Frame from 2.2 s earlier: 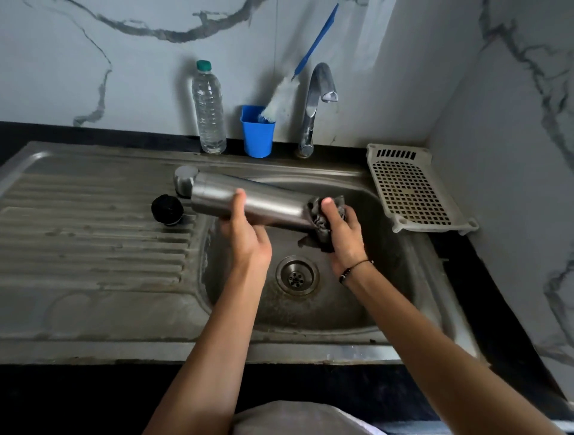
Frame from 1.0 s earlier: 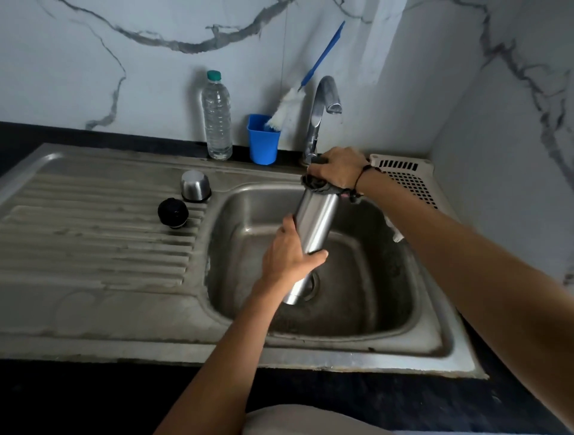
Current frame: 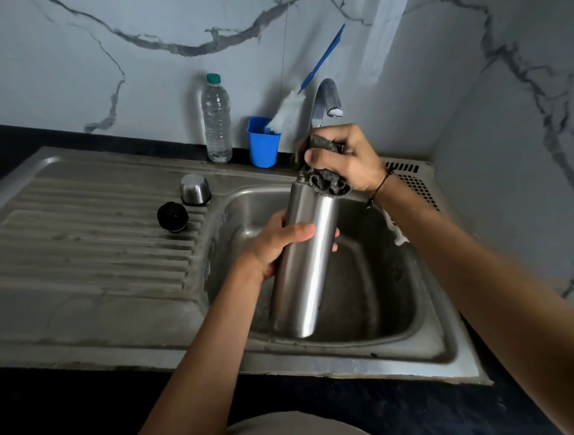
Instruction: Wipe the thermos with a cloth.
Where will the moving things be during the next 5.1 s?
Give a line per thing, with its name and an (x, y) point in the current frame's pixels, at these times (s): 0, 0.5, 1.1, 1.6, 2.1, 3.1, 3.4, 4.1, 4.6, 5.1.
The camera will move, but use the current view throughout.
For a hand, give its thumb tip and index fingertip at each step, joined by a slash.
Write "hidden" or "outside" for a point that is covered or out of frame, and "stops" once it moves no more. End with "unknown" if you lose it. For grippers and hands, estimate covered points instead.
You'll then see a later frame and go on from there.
stainless steel thermos: (307, 251) (290, 220) (301, 226) (313, 226) (312, 231) (315, 221) (278, 217) (303, 220) (276, 223) (277, 221)
dark grey cloth: (325, 170) (328, 167) (326, 164) (358, 157) (348, 169) (328, 187) (304, 235) (317, 188) (299, 235) (288, 187)
left hand: (331, 238)/(332, 222) (312, 215)/(271, 190) (328, 221)/(297, 191) (319, 252)/(326, 218) (336, 247)/(308, 215) (318, 208)/(310, 207) (278, 192)/(283, 209) (302, 200)/(303, 205) (257, 199)/(269, 205) (276, 190)/(287, 203)
right hand: (299, 154)/(304, 164) (335, 138)/(307, 152) (308, 167)/(299, 161) (340, 151)/(315, 146) (326, 160)/(318, 161) (309, 183)/(317, 172) (282, 243)/(293, 201) (306, 169)/(303, 175) (280, 229)/(282, 227) (280, 165)/(295, 146)

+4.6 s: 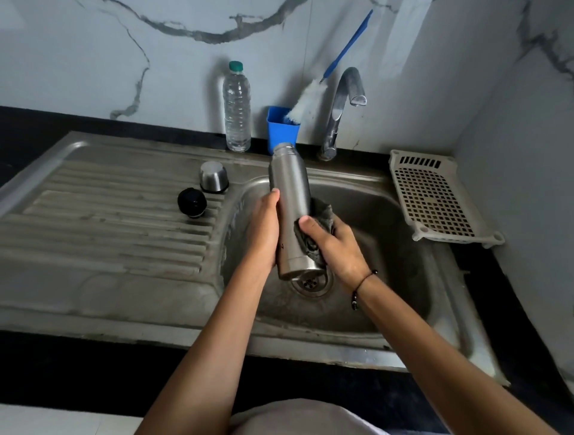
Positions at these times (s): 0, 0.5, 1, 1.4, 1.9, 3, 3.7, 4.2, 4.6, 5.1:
stainless steel thermos: (293, 212) (295, 209) (285, 209) (289, 214) (302, 214) (266, 213) (288, 213) (224, 200) (186, 211) (142, 237)
dark grey cloth: (317, 224) (306, 176) (330, 223) (297, 197) (313, 181) (303, 260) (320, 244) (276, 260) (220, 242) (178, 232)
left hand: (276, 187)/(287, 194) (295, 178)/(306, 192) (260, 182)/(284, 194) (292, 178)/(299, 187) (299, 176)/(308, 183) (263, 174)/(262, 187) (289, 168)/(283, 179) (234, 179)/(196, 181) (213, 212)/(152, 201) (173, 225)/(114, 220)
right hand: (298, 217)/(299, 215) (300, 153)/(316, 135) (330, 211)/(317, 200) (292, 185)/(289, 160) (312, 162)/(307, 150) (293, 246)/(292, 218) (317, 216)/(286, 231) (281, 222)/(249, 237) (202, 221)/(206, 226) (169, 219)/(171, 224)

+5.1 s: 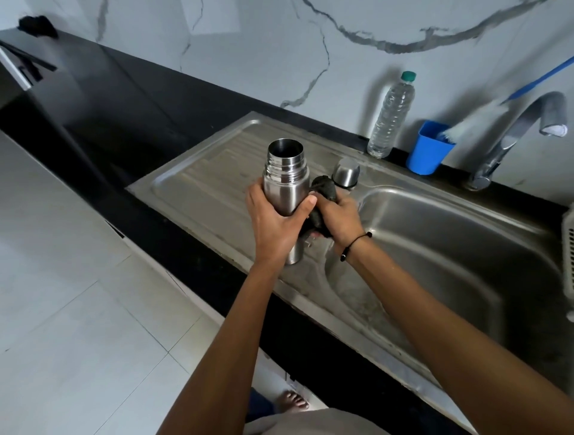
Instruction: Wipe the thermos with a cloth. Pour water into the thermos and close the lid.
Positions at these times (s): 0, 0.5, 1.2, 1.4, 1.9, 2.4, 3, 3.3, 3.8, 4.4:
dark grey cloth: (322, 202) (323, 205) (381, 259) (471, 276) outside outside outside stops
clear plastic water bottle: (392, 117) (392, 117) (392, 117) (392, 117) (392, 117) (392, 117) (392, 117) (392, 117) (397, 120) (406, 209)
teal bottle cap: (408, 76) (408, 76) (408, 76) (408, 76) (408, 76) (408, 76) (408, 76) (408, 76) (412, 82) (425, 150)
left hand: (317, 197)/(274, 180) (317, 206)/(272, 181) (366, 265)/(356, 260) (428, 262)/(430, 257) outside (542, 238)/(545, 239) (419, 172)/(425, 169) (399, 122)/(405, 117) (409, 140)/(392, 123) (443, 201)/(411, 169)
right hand: (309, 193)/(310, 197) (312, 196)/(311, 199) (379, 233)/(375, 240) (470, 262)/(471, 261) outside outside (441, 187)/(429, 183) (423, 108)/(425, 102) (408, 78)/(419, 78) (406, 137)/(427, 148)

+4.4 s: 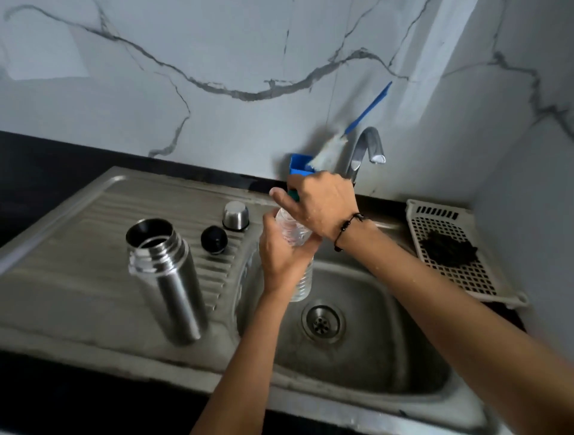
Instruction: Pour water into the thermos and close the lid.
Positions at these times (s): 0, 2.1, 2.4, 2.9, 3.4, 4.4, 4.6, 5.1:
stainless steel thermos: (170, 287) (170, 287) (170, 287) (170, 287) (170, 287) (187, 238) (270, 248) (317, 257)
clear plastic water bottle: (296, 244) (270, 312) (268, 306) (259, 279) (266, 283) (300, 280) (349, 265) (408, 266)
teal bottle cap: (293, 194) hidden (215, 308) stops
left hand: (322, 232)/(288, 210) (289, 316)/(258, 277) (287, 305)/(255, 268) (282, 282)/(246, 248) (223, 239)/(179, 212) (221, 264)/(174, 234) (287, 276)/(253, 244) (329, 286)/(305, 253)

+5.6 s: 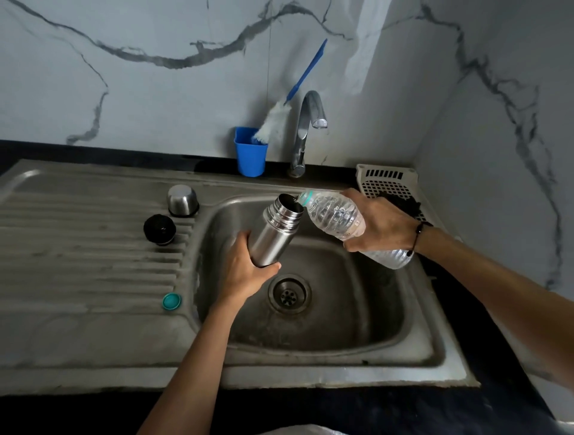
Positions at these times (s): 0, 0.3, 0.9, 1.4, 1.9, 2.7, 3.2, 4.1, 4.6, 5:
stainless steel thermos: (270, 239) (270, 242) (274, 241) (275, 242) (274, 243) (274, 243) (274, 244) (270, 248) (272, 252) (271, 256)
clear plastic water bottle: (357, 227) (359, 224) (365, 219) (366, 218) (368, 216) (371, 212) (370, 213) (368, 216) (363, 221) (360, 222)
left hand: (280, 266)/(255, 234) (280, 268)/(255, 236) (286, 268)/(261, 239) (286, 268)/(262, 241) (286, 270)/(263, 243) (284, 271)/(261, 245) (285, 270)/(260, 243) (284, 271)/(257, 242) (284, 279)/(263, 247) (283, 282)/(262, 249)
right hand: (341, 243)/(338, 195) (347, 239)/(340, 193) (352, 236)/(346, 189) (353, 236)/(347, 188) (355, 234)/(349, 186) (358, 227)/(350, 175) (355, 228)/(347, 179) (352, 235)/(340, 186) (351, 239)/(339, 189) (349, 240)/(336, 191)

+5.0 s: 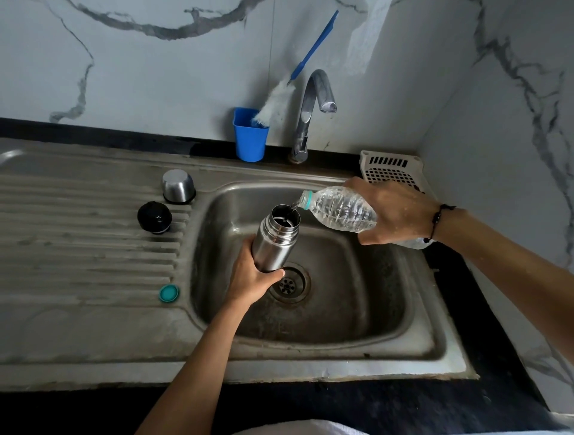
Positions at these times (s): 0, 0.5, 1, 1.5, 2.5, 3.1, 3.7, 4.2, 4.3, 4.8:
stainless steel thermos: (272, 247) (272, 252) (271, 257) (269, 259) (268, 262) stops
clear plastic water bottle: (368, 215) (364, 221) stops
left hand: (284, 273)/(263, 239) (284, 278)/(263, 245) (283, 285)/(262, 250) (280, 286)/(260, 251) stops
right hand: (355, 233)/(343, 181) (351, 239)/(336, 188) stops

